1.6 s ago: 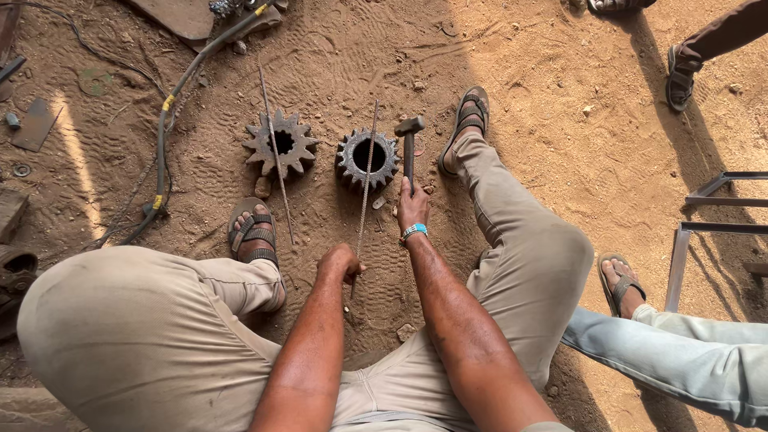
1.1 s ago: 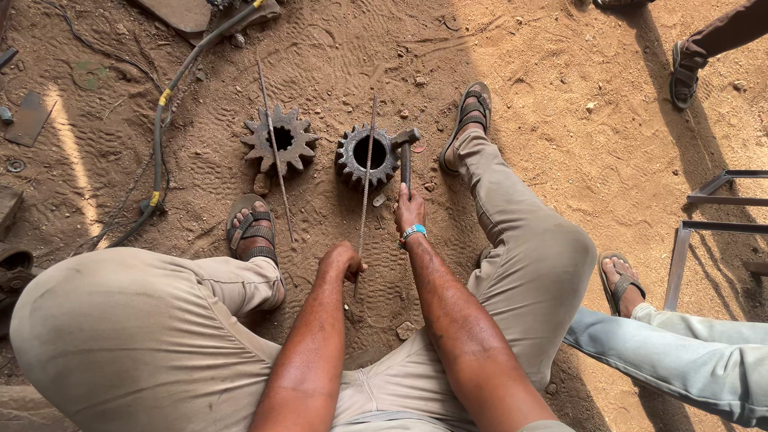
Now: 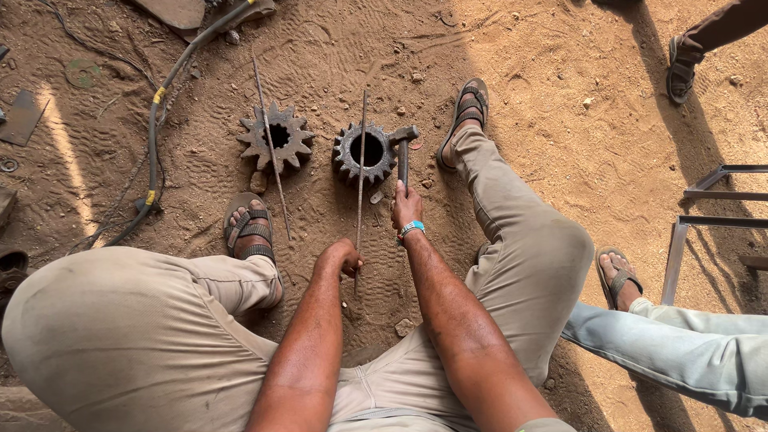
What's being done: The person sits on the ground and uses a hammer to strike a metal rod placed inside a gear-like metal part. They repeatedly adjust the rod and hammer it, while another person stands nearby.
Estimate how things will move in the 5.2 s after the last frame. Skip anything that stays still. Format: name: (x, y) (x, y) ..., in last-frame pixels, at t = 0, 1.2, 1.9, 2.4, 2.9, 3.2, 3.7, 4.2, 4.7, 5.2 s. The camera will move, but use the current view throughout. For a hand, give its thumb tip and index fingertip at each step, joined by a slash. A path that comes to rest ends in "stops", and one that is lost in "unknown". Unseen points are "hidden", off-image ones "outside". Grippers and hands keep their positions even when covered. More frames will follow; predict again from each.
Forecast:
thin metal rod: (361, 192) (367, 172) (364, 169) (363, 180) (364, 174) (364, 165) (363, 157) (367, 159) (366, 148) (366, 141)
left hand: (361, 258)/(361, 265) (375, 230)/(381, 240) (374, 227)/(378, 236) (369, 245)/(372, 252) (371, 236)/(376, 244) (371, 225)/(380, 232) (375, 209)/(383, 215) (375, 191)/(384, 197) (366, 164)/(380, 169) (366, 158)/(384, 157)

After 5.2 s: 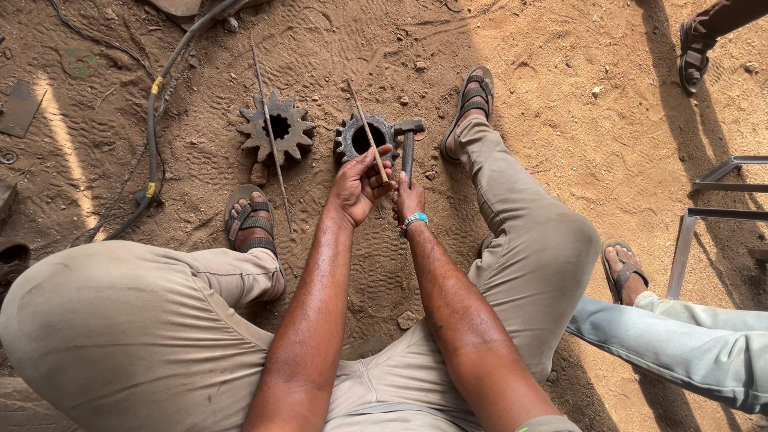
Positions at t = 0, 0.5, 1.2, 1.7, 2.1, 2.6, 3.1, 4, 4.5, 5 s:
small sledge hammer: (408, 144) (408, 143) (408, 144) (408, 143) (409, 144) (408, 143) (408, 144) (410, 95) (397, 120) (392, 141)
thin metal rod: (367, 132) (367, 131) (365, 147) (365, 147) (378, 156) (379, 156) (376, 157) (372, 164) (372, 158) (369, 148)
left hand: (367, 150)/(386, 149) (375, 152)/(389, 150) (373, 196)/(382, 195) (375, 200)/(382, 201) (377, 218)/(382, 216) (375, 218)/(378, 217) (372, 222)/(373, 220) (367, 229)/(368, 234) (364, 225)/(363, 223) (364, 216)/(359, 210)
right hand: (403, 171)/(396, 186) (403, 171)/(396, 184) (403, 169)/(396, 186) (402, 168)/(396, 185) (403, 168)/(396, 186) (403, 170)/(396, 186) (402, 169)/(396, 186) (400, 142)/(403, 145) (398, 152)/(399, 161) (396, 165)/(400, 168)

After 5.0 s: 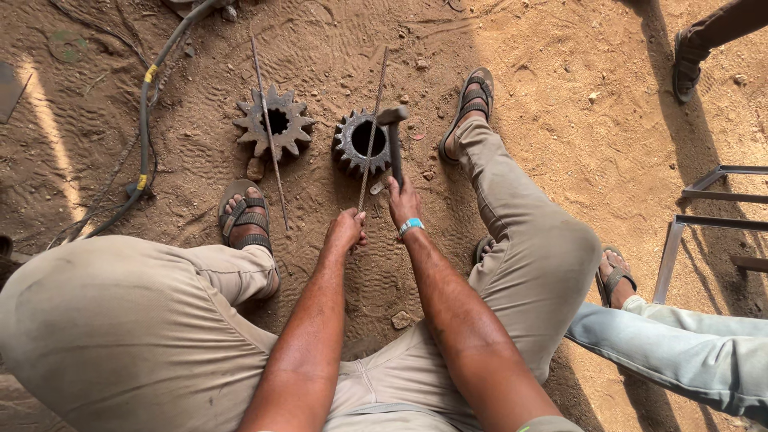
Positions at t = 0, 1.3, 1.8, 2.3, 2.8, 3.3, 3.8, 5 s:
small sledge hammer: (394, 140) (391, 138) (401, 148) (382, 154) (387, 153) (395, 131) (394, 123) (404, 139)
left hand: (363, 215)/(357, 209) (356, 198)/(364, 209) (355, 202)/(365, 210) (351, 204)/(362, 211) (358, 208)/(363, 211) (358, 210)/(358, 209) (361, 207)/(359, 209) (358, 203)/(358, 204)
right hand: (398, 166)/(401, 168) (393, 171)/(395, 178) (400, 174)/(398, 190) (386, 182)/(387, 198) (389, 179)/(389, 196) (397, 166)/(397, 179) (395, 161)/(398, 171) (403, 176)/(403, 188)

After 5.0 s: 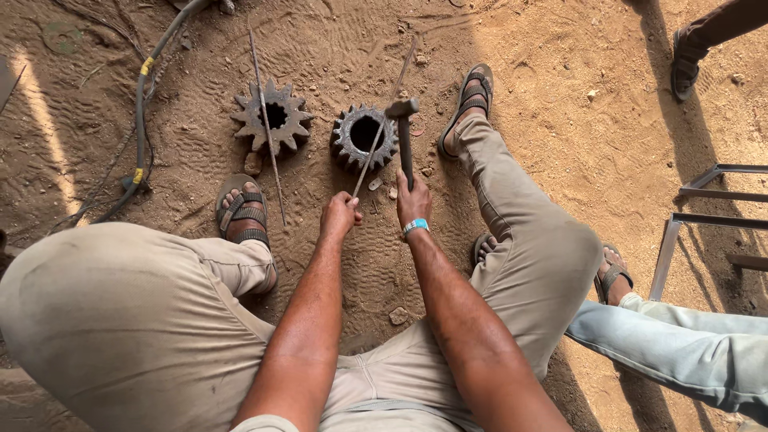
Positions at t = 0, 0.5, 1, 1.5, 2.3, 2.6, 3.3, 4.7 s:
small sledge hammer: (403, 134) (399, 151) (384, 138) (389, 144) (406, 129) (401, 124) (392, 148) (400, 147)
thin metal rod: (379, 133) (378, 134) (371, 129) (371, 126) (370, 123) (369, 121) (371, 131) (370, 146)
left hand: (356, 198)/(356, 200) (353, 205)/(353, 209) (352, 193)/(356, 199) (351, 189)/(353, 198) (351, 190)/(357, 203) (349, 192)/(356, 205) (350, 199)/(354, 205) (366, 225)/(367, 233)
right hand: (401, 171)/(401, 184) (394, 176)/(395, 192) (384, 169)/(388, 181) (384, 177)/(390, 184) (399, 163)/(401, 176) (392, 162)/(395, 174) (387, 175)/(391, 191) (392, 170)/(392, 193)

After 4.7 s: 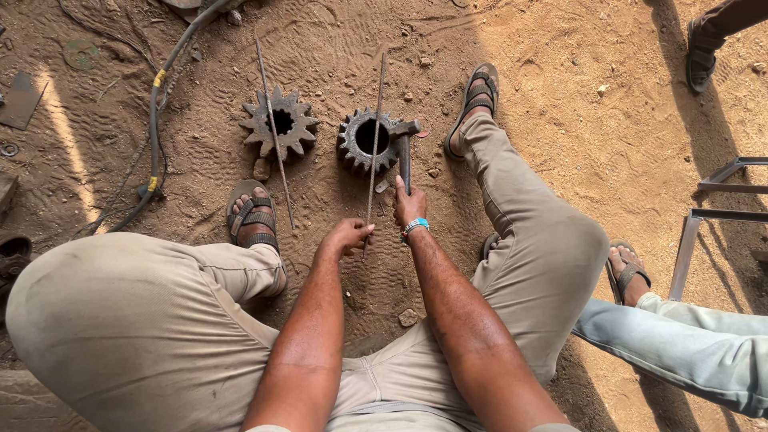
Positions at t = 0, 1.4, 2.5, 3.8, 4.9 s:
small sledge hammer: (404, 149) (402, 130) (409, 147) (408, 146) (412, 116)
thin metal rod: (376, 149) (370, 158) (384, 148) (372, 184) (372, 189)
left hand: (373, 226)/(375, 235) (373, 221)/(376, 229) (386, 160)/(393, 173) (373, 251)/(368, 262) (373, 256)/(367, 269)
right hand: (397, 171)/(398, 194) (403, 161)/(402, 177) (407, 168)/(398, 191) (403, 169)/(399, 191) (407, 150)/(408, 160)

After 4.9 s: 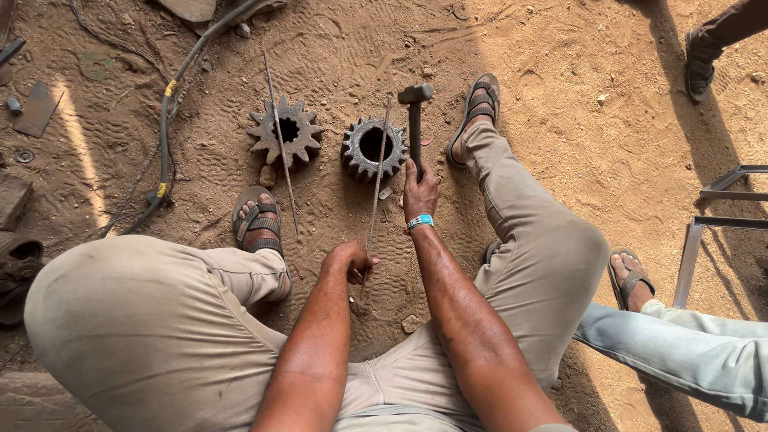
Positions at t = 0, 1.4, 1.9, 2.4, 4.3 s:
small sledge hammer: (415, 124) (402, 165) (400, 175) (411, 209) (486, 142)
thin metal rod: (376, 196) hidden hidden hidden (366, 148)
right hand: (410, 157)/(410, 167) (399, 175)/(394, 199) (396, 186)/(387, 209) (406, 216)/(390, 235) (492, 130)/(504, 130)

